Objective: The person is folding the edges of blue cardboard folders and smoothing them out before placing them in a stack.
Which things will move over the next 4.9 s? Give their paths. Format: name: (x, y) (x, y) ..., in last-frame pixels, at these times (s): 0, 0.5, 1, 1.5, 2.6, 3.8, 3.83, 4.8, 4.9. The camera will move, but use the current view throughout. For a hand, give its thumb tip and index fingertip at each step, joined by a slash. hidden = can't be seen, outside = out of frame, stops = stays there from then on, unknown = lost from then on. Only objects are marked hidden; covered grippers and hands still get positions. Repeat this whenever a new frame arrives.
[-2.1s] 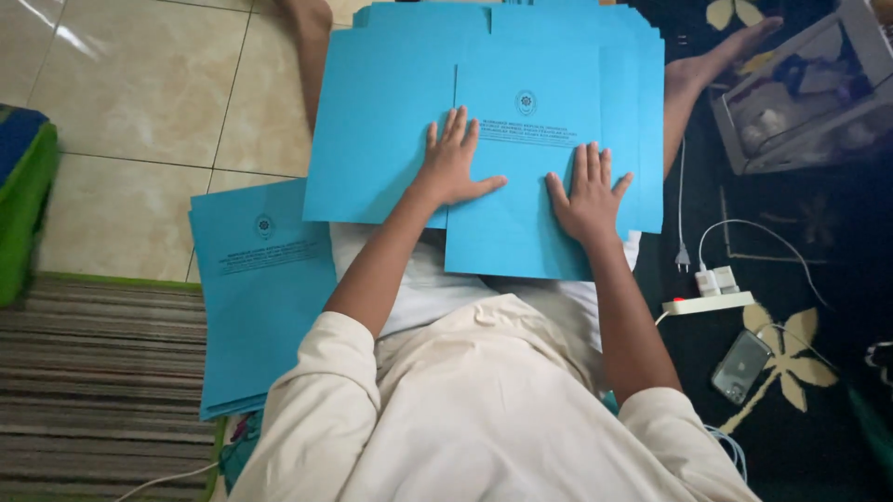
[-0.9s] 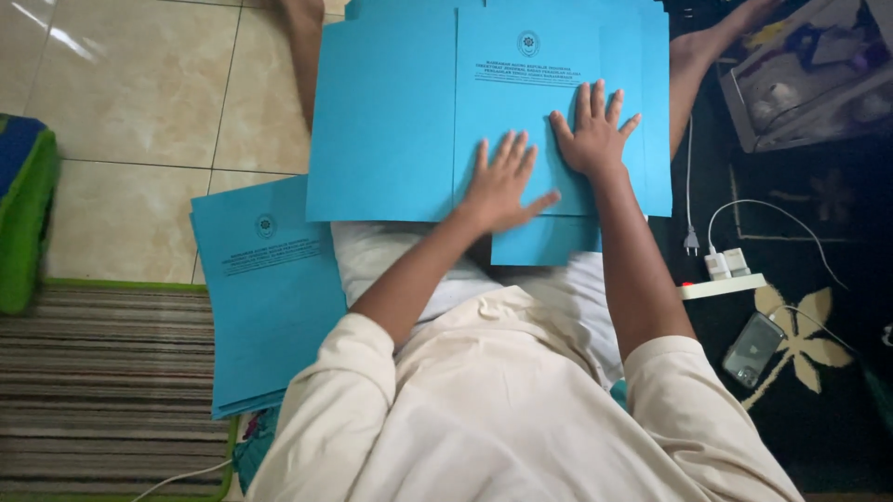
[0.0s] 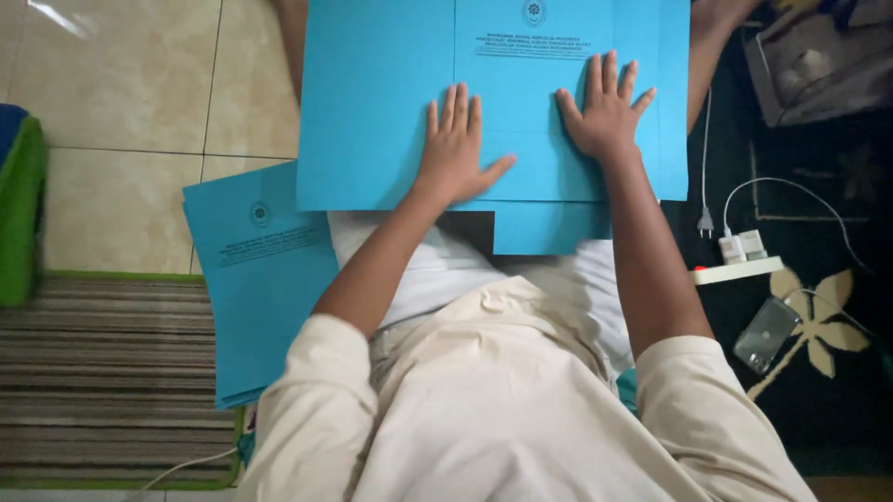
blue cardboard folder: (533, 86) (537, 85) (537, 85) (473, 123) (272, 284) stops
blue cardboard folder: (426, 91) (426, 91) (426, 91) (426, 91) (426, 91) (502, 75) stops
left hand: (513, 153)/(475, 91) (504, 189)/(475, 113) (502, 146)/(483, 114) (391, 145)/(370, 112) (349, 236)/(326, 210) (537, 154)/(544, 107) (545, 158)/(551, 105) (519, 168)/(495, 92) (517, 171)/(494, 99)
right hand: (560, 91)/(597, 55) (492, 144)/(511, 98) (576, 122)/(612, 87) (582, 120)/(594, 93) (568, 131)/(593, 89) (565, 99)/(589, 56) (565, 98)/(589, 56) (569, 94)/(598, 51) (594, 83)/(626, 49)

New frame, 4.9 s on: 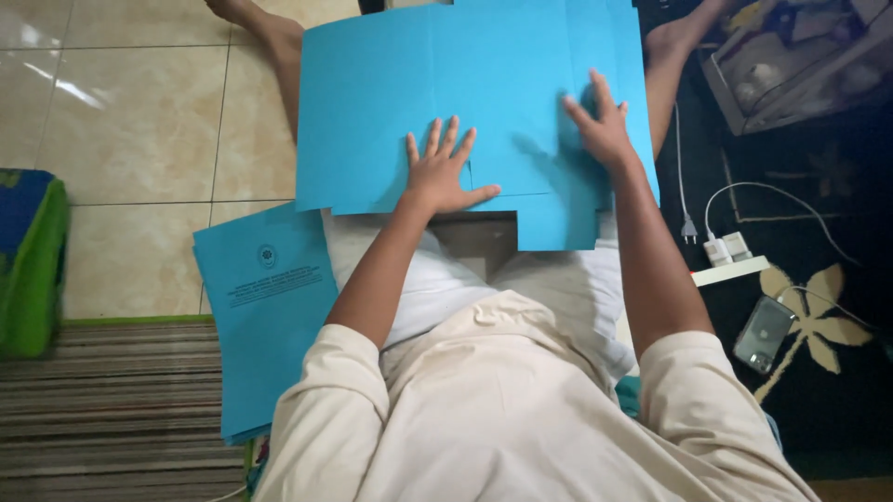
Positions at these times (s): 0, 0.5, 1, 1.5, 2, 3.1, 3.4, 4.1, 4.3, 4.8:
blue cardboard folder: (481, 106) (472, 124) (464, 137) (462, 139) (463, 139) (444, 157) (437, 155) (448, 164) (441, 173) (444, 184)
left hand: (498, 190)/(472, 128) (476, 213)/(468, 175) (476, 210)/(471, 177) (475, 209)/(468, 175) (474, 212)/(471, 178) (570, 167)/(560, 137) (581, 119)/(552, 97) (586, 108)/(555, 73) (585, 112)/(550, 77) (584, 122)/(548, 88)
right hand: (562, 106)/(589, 75) (580, 176)/(609, 154) (532, 138)/(555, 108) (520, 78)/(554, 42) (524, 209)/(556, 156) (544, 162)/(547, 135) (538, 166)/(548, 144) (549, 163)/(555, 142) (548, 167)/(553, 150) (551, 175)/(560, 151)

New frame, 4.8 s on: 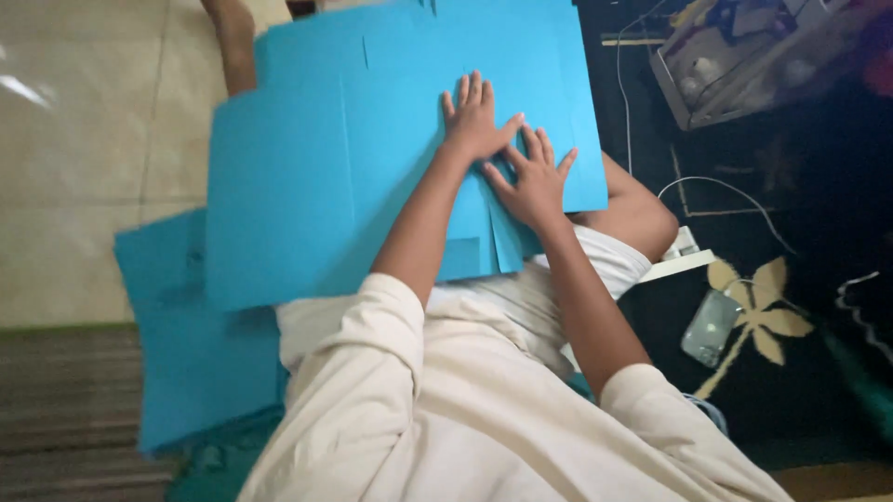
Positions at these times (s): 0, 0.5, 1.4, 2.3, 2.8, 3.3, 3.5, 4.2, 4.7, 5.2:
blue cardboard folder: (384, 177) (391, 173) (386, 183) (385, 187) (385, 186) (379, 189) (381, 190) (394, 185) (392, 182) (447, 168)
left hand: (523, 112)/(487, 77) (493, 81)/(482, 48) (398, 80)/(357, 35) (407, 113)/(376, 79) (403, 126)/(375, 79) (405, 123)/(377, 86) (406, 124)/(382, 85) (280, 222)/(241, 207) (133, 253)/(191, 214) (415, 202)/(404, 157)
right hand: (487, 166)/(498, 142) (487, 161)/(494, 133) (468, 105)/(483, 72) (466, 114)/(441, 85) (383, 107)/(400, 74) (451, 78)/(470, 52) (447, 116)/(473, 82) (448, 115)/(478, 74) (449, 113)/(479, 71) (497, 83)/(501, 55)

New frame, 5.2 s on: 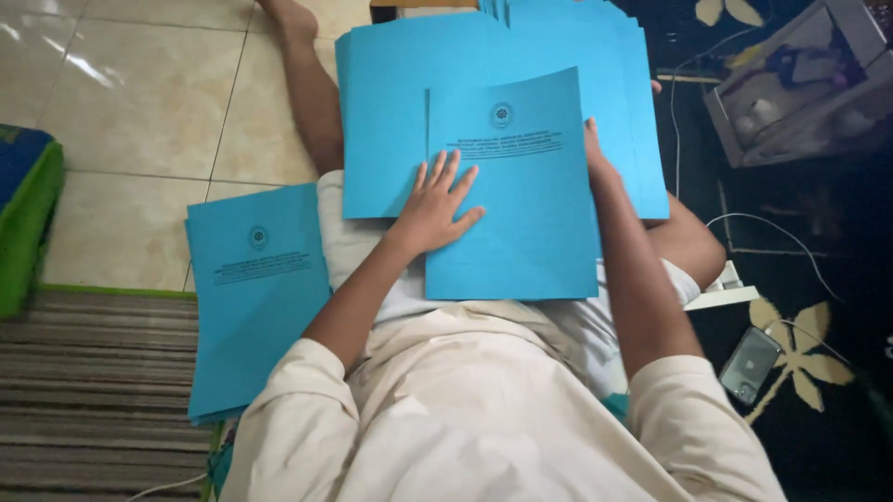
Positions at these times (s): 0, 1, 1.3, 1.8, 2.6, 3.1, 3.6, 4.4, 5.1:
blue cardboard folder: (509, 187) (507, 190) (507, 189) (505, 191) (503, 190) (505, 189) (505, 189) (511, 135) (511, 123)
left hand: (483, 215)/(476, 172) (497, 139)/(463, 91) (497, 153)/(460, 101) (493, 200)/(457, 138) (495, 194)/(456, 141) (468, 175)/(451, 129) (477, 242)/(450, 189) (455, 194)/(442, 164) (488, 116)/(454, 83)
right hand: (564, 114)/(569, 90) (513, 141)/(545, 103) (512, 140)/(545, 103) (432, 131)/(440, 99) (523, 172)/(557, 139) (525, 130)/(560, 104) (524, 122)/(559, 95) (521, 107)/(548, 81) (500, 142)/(529, 106)

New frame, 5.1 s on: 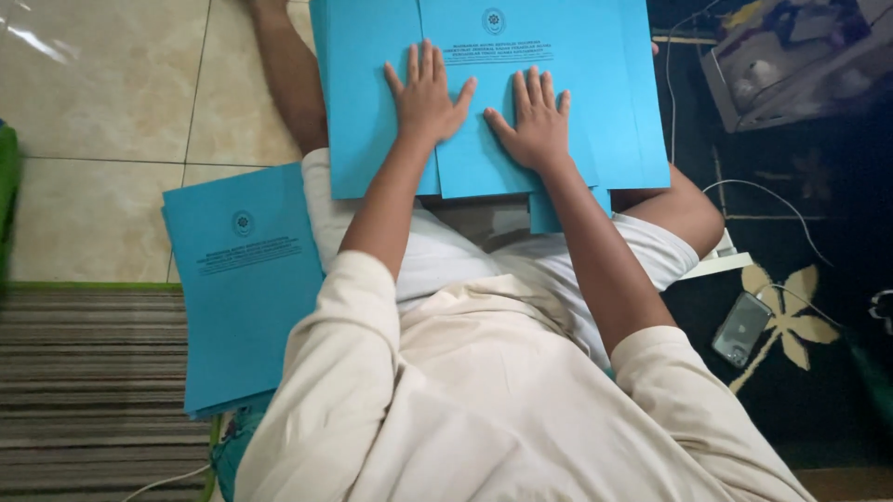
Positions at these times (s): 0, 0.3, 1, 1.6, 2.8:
blue cardboard folder: (500, 91) (500, 93) (505, 89) (385, 143) (249, 280)
left hand: (475, 83)/(437, 47) (472, 89)/(433, 52) (472, 148)/(428, 103) (324, 178)/(305, 150) (207, 285)/(176, 270)
right hand: (488, 112)/(518, 72) (487, 110)/(516, 72) (484, 113)/(514, 77) (476, 113)/(473, 102) (484, 115)/(494, 81)

